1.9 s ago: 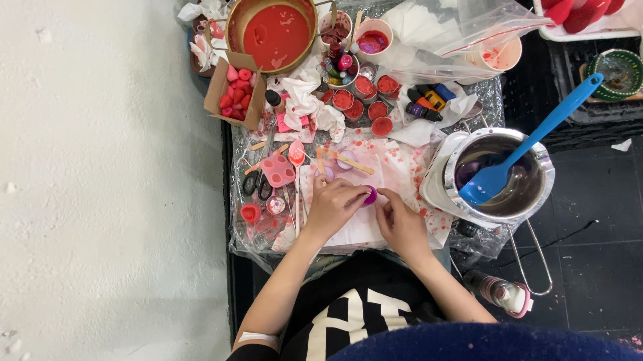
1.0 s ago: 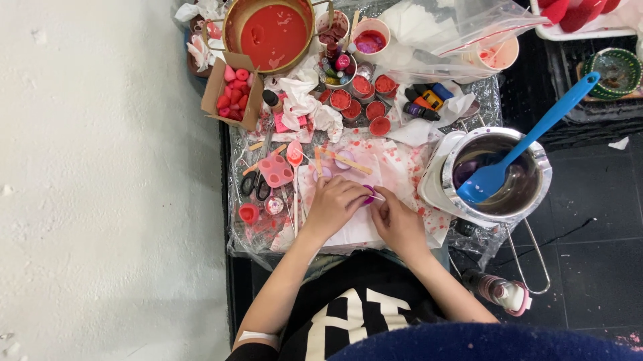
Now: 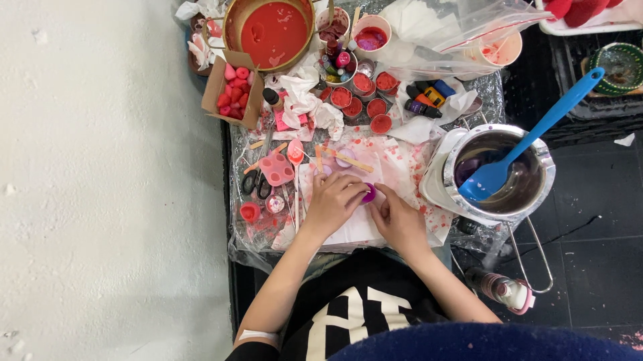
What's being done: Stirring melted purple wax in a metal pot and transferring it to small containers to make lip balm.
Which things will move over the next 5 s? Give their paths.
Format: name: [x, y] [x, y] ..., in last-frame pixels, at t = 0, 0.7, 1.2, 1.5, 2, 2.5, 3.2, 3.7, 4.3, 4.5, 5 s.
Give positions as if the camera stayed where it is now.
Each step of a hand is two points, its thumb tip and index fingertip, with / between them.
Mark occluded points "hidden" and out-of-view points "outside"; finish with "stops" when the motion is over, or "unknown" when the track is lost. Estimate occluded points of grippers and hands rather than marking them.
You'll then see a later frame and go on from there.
wooden craft stick: [320, 159] [320, 159] [320, 159] [320, 159] [320, 159] [320, 159] [320, 159] [320, 159] [315, 173] [313, 171] [305, 171]
lavender wax tealight: [325, 170] [325, 170] [325, 170] [325, 170] [325, 170] [325, 170] [325, 170] [325, 170] [320, 177] [319, 176] [314, 178]
left hand: [364, 196]/[364, 188] [358, 195]/[363, 185] [351, 201]/[352, 185] [321, 208]/[320, 198] [316, 220]/[314, 209] [314, 220]/[313, 210] [297, 216]/[294, 207] [304, 214]/[298, 201] [325, 186]/[296, 157] [320, 187]/[294, 157] [311, 193]/[291, 159]
right hand: [372, 209]/[377, 185] [371, 209]/[377, 184] [369, 210]/[373, 186] [369, 207]/[371, 190] [368, 200]/[370, 187] [359, 199]/[361, 191] [357, 201]/[357, 193] [358, 201]/[357, 188] [357, 208]/[359, 190] stops

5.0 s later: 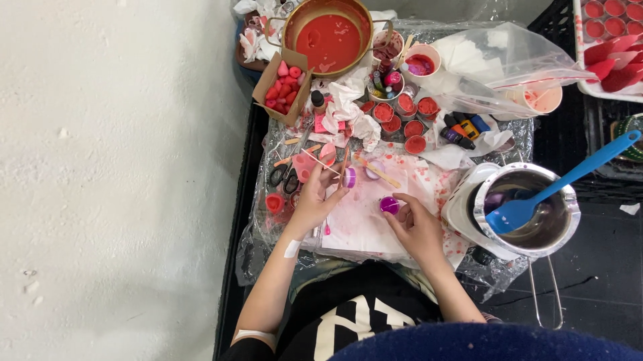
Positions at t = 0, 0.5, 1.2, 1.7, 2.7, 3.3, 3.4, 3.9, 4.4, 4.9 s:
wooden craft stick: [344, 168] [342, 176] [353, 168] [344, 173] [344, 173] [345, 169] [346, 168] [343, 161] [339, 165] [332, 207]
left hand: [348, 190]/[334, 154] [347, 196]/[337, 160] [339, 183]/[351, 155] [325, 209]/[320, 203] [335, 203]/[327, 200] [334, 183]/[325, 180] [333, 182]/[324, 181] [330, 176]/[323, 177] [322, 185]/[315, 179] [335, 209]/[323, 201]

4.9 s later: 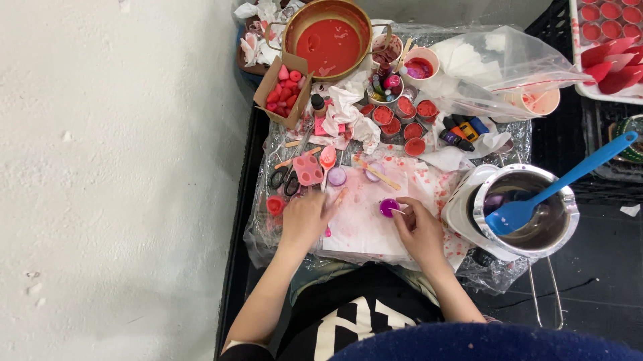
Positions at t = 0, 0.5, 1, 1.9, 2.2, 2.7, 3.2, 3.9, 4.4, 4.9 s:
white candle wick: [397, 211] [397, 210] [398, 211] [397, 211] [397, 210] [392, 227] [392, 227] [403, 210] stops
left hand: [335, 209]/[324, 201] [335, 178]/[335, 171] [332, 176]/[332, 172] [338, 185]/[338, 158] [343, 182]/[344, 151] [339, 194]/[332, 165] [363, 237]/[363, 221] [368, 225]/[366, 209] [362, 220]/[359, 202] [345, 220]/[344, 189]
right hand: [393, 214]/[399, 200] [393, 216]/[398, 201] [394, 215]/[398, 201] [393, 216]/[398, 200] [393, 215]/[398, 200] [395, 213]/[397, 201] [389, 236]/[392, 219] [397, 212]/[397, 206] [399, 208]/[400, 204] [399, 206]/[400, 201]

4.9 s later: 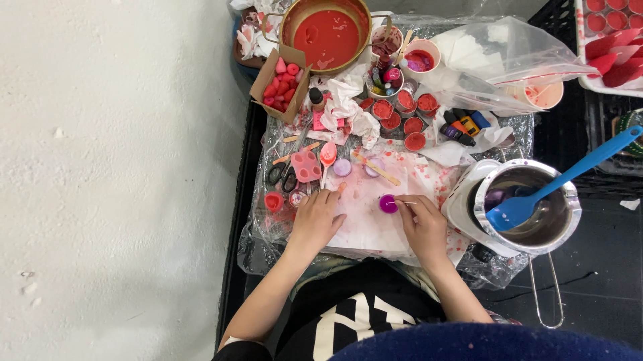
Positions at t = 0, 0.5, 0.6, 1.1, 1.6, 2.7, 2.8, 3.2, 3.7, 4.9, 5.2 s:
wooden craft stick: [339, 193] [337, 196] [337, 196] [343, 197] [396, 195] [390, 191] [390, 191] [396, 193] [394, 191] [410, 190] [410, 189]
left hand: [343, 218]/[342, 186] [339, 216]/[332, 195] [339, 216]/[333, 193] [339, 206]/[336, 185] [387, 203]/[384, 173] [382, 199]/[378, 170] [382, 199]/[378, 170] [386, 201]/[386, 173] [384, 199]/[382, 171] [399, 198]/[401, 169] [399, 198]/[401, 168]

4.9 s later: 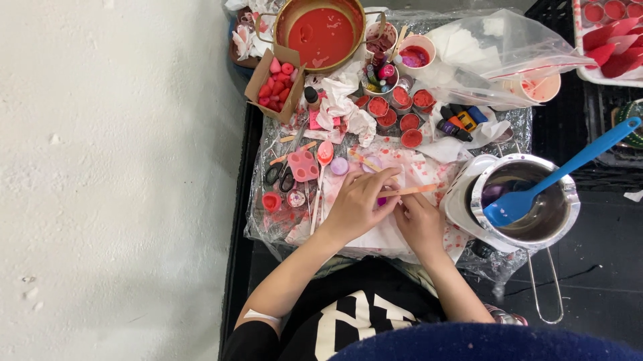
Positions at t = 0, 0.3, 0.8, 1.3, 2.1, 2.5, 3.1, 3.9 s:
wooden craft stick: [407, 191] [407, 190] [408, 191] [408, 190] [394, 195] [393, 196] [387, 199] [383, 199]
left hand: [397, 198]/[398, 169] [397, 198]/[398, 168] [398, 199]/[400, 169] [398, 198]/[400, 168] [389, 201]/[385, 172] [388, 202]/[384, 175] [387, 204]/[384, 177] [374, 213]/[369, 190]
right hand: [397, 205]/[397, 192] [396, 205]/[398, 190] [395, 205]/[397, 192] [395, 205]/[397, 191] [402, 207]/[407, 202] [404, 208]/[409, 206] [402, 206]/[406, 197] [404, 205]/[407, 195]

